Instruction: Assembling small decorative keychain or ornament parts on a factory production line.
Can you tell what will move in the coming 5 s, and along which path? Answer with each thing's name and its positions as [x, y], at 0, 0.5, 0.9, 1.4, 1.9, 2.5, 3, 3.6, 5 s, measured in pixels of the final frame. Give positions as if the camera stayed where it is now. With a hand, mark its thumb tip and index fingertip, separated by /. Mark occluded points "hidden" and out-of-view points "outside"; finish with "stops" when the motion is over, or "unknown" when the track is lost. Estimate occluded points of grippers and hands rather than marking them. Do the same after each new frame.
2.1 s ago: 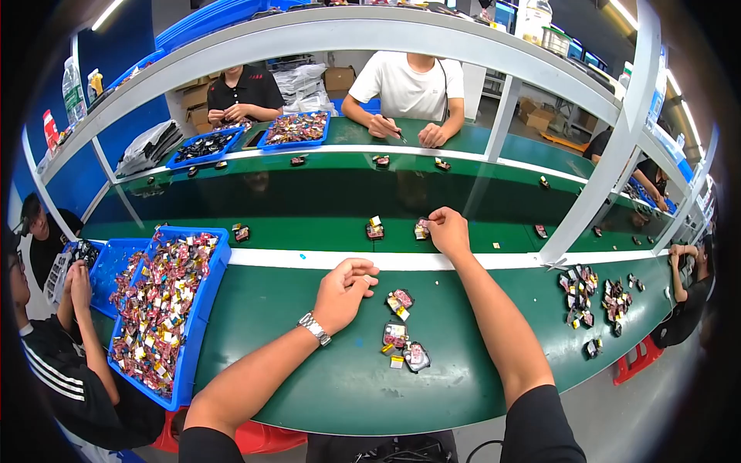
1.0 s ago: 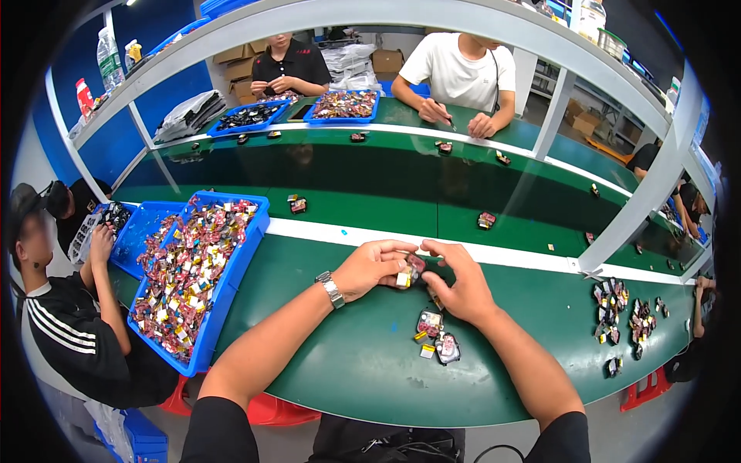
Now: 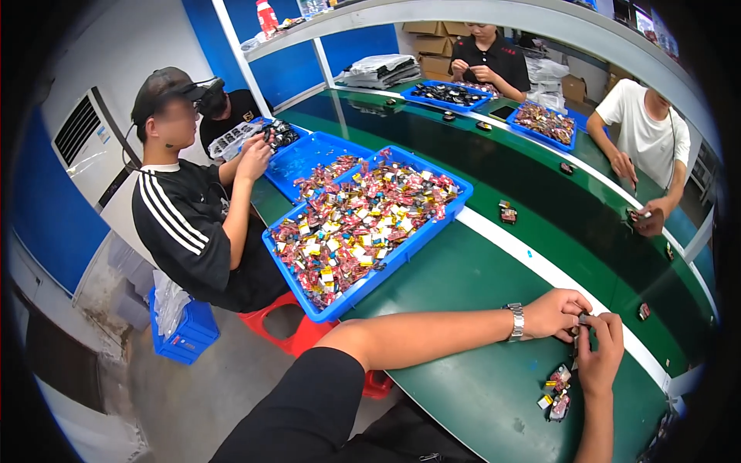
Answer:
black ornament shell with red circuit board: [581, 323] [580, 318] [577, 318] [575, 322] [576, 321] [576, 307] [585, 317] [582, 318] [575, 314]
left hand: [576, 323]/[589, 314] [567, 318]/[579, 307] [563, 326]/[578, 306] [560, 319]/[574, 308] [563, 316]/[573, 306] [557, 300]/[563, 286] [564, 311]/[572, 301] [563, 308]/[573, 299] [563, 305]/[570, 296]
right hand: [587, 328]/[591, 318] [574, 326]/[577, 324] [571, 327]/[573, 324] [568, 333]/[569, 328] [566, 330]/[570, 325] [560, 322]/[562, 316] [570, 332]/[578, 321] [569, 327]/[574, 317] [573, 323]/[577, 314]

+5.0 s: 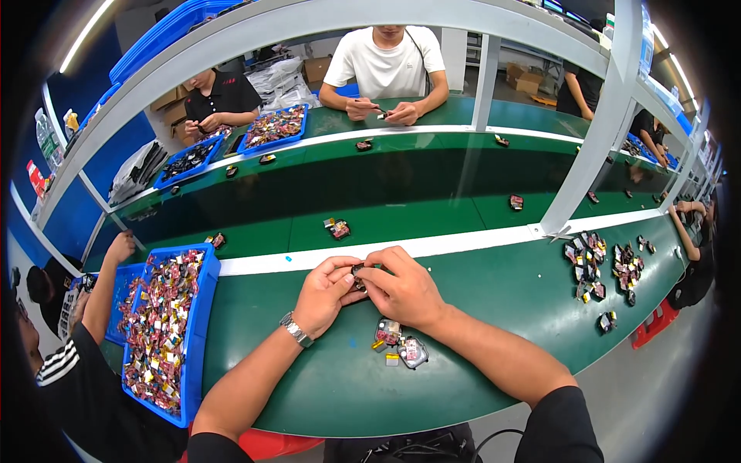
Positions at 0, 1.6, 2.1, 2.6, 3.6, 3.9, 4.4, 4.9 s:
black ornament shell with red circuit board: [359, 278] [366, 293] hidden hidden [362, 278] stops
left hand: [352, 275]/[356, 262] [361, 274]/[363, 268] [341, 270]/[342, 263] [340, 270]/[337, 261] [354, 279]/[357, 264] stops
right hand: [371, 283]/[364, 276] [376, 283]/[373, 270] [355, 289]/[355, 273] [349, 287]/[350, 274] [371, 276]/[369, 267] [369, 282]/[365, 271] [375, 281]/[370, 276] [370, 272]/[370, 266]

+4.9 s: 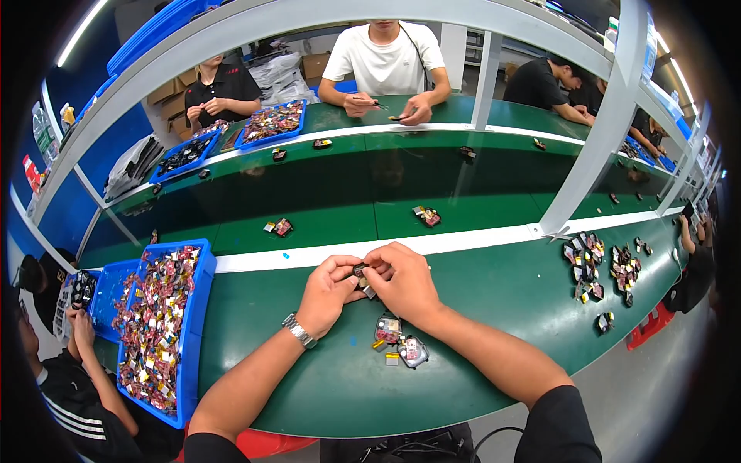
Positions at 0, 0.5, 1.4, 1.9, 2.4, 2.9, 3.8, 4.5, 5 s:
black ornament shell with red circuit board: [361, 275] [361, 271] [446, 210] [514, 206] stops
black ornament shell with red circuit board: [428, 215] [428, 215] [448, 211] [455, 209] [406, 220] [357, 253] [360, 252] stops
left hand: [355, 278]/[360, 263] [353, 277]/[356, 261] [354, 276]/[353, 248] [340, 270]/[341, 254] [346, 242]/[356, 245] [355, 242]/[367, 230] [364, 253]/[367, 228] [365, 259]/[369, 233] [361, 254]/[366, 236]
right hand: [370, 269]/[370, 264] [368, 280]/[366, 273] [432, 223]/[435, 212] [434, 214]/[454, 204] [396, 233]/[403, 203] [370, 259]/[369, 226] [378, 249]/[373, 240] [374, 257]/[373, 251] [371, 263]/[371, 256]

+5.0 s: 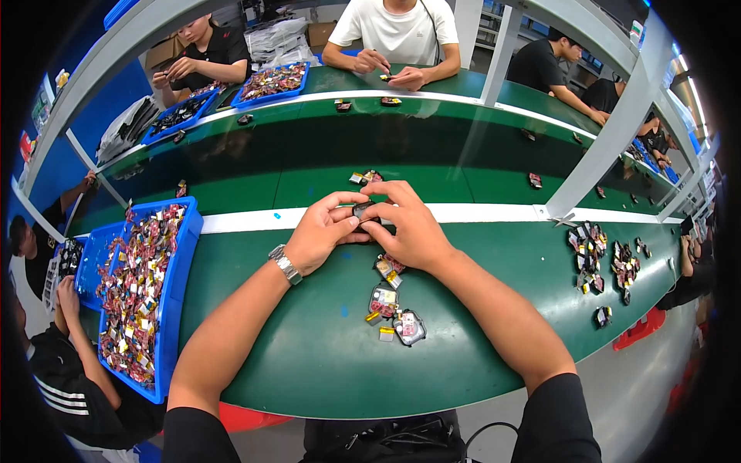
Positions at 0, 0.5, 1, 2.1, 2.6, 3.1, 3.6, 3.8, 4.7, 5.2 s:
black ornament shell with red circuit board: [364, 213] [370, 211] [366, 211] [363, 209] [362, 211] [371, 216] [365, 217] [365, 217] [479, 191] [520, 182]
black ornament shell with red circuit board: [369, 177] [369, 177] [369, 177] [369, 177] [369, 177] [369, 177] [369, 177] [369, 177] [450, 178] [356, 226]
left hand: [360, 218]/[366, 200] [358, 216]/[366, 200] [358, 215]/[365, 199] [351, 211]/[359, 197] [353, 212]/[362, 199] [356, 211]/[361, 202] [357, 214]/[362, 206] [356, 215]/[360, 203] [344, 215]/[349, 206] [320, 189]/[338, 195]
right hand: [370, 228]/[370, 221] [369, 226]/[366, 217] [368, 225]/[364, 216] [370, 219]/[370, 211] [368, 220]/[367, 210] [371, 214]/[371, 200] [368, 215]/[370, 202] [366, 214]/[368, 204] [447, 186]/[454, 165] [352, 239]/[347, 200]

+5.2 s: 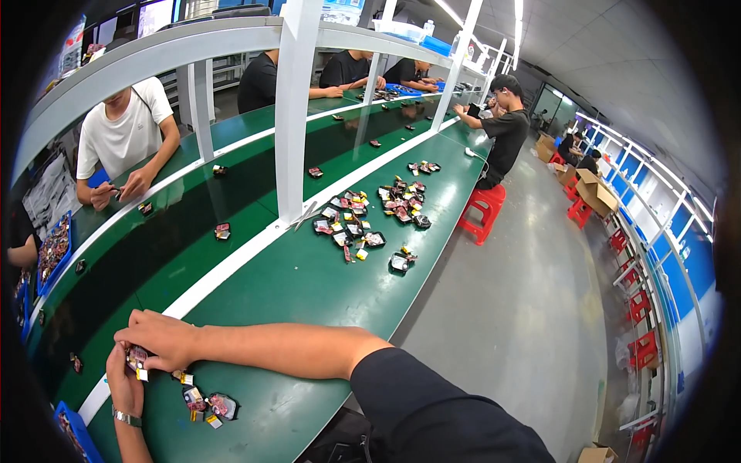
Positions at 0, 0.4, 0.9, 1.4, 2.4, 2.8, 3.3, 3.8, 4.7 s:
black ornament shell with red circuit board: [137, 358] [137, 344] [123, 355] [97, 373] [106, 371] [142, 342] [145, 346] [137, 344] [108, 351]
left hand: [112, 339]/[127, 334] [123, 343]/[129, 328] [131, 348]/[132, 333] [140, 341]/[141, 324] [141, 345]/[138, 322] [137, 354]/[130, 331] [135, 353]/[129, 333] [133, 355]/[126, 336] [134, 350]/[132, 331]
right hand: [152, 364]/[126, 339] [144, 343]/[135, 330] [145, 349]/[138, 344] [153, 343]/[145, 338] [157, 344]/[149, 337] [148, 351]/[149, 347] [150, 358]/[148, 355] [145, 358]/[144, 354] [146, 350]/[142, 345]

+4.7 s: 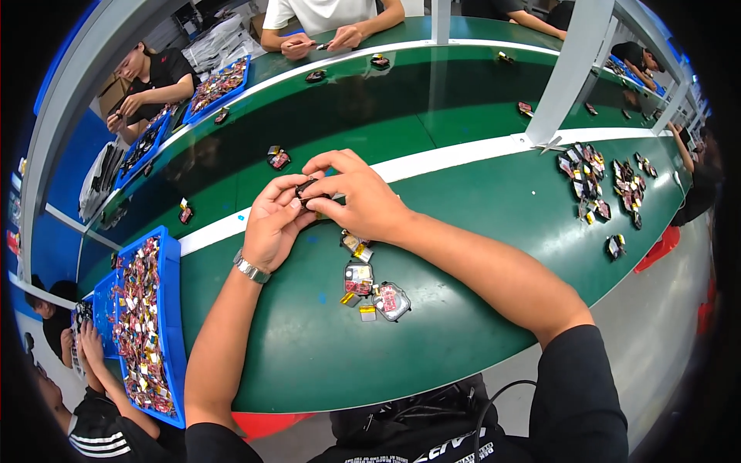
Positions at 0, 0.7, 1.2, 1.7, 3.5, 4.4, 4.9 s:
black ornament shell with red circuit board: [307, 193] [308, 194] [304, 191] [305, 184] [413, 110] [399, 119] [399, 119]
black ornament shell with red circuit board: [278, 157] [278, 157] [278, 157] [278, 157] [278, 157] [263, 217] [271, 219]
left hand: [298, 200]/[304, 179] [297, 200]/[302, 179] [297, 199]/[301, 181] [297, 197]/[300, 178] [310, 183]/[317, 174] [305, 186]/[318, 170] [313, 196]/[320, 178]
right hand: [316, 204]/[312, 197] [314, 205]/[307, 199] [312, 207]/[304, 199] [315, 203]/[308, 197] [401, 108]/[410, 103] [332, 209]/[313, 193] [332, 208]/[331, 196]

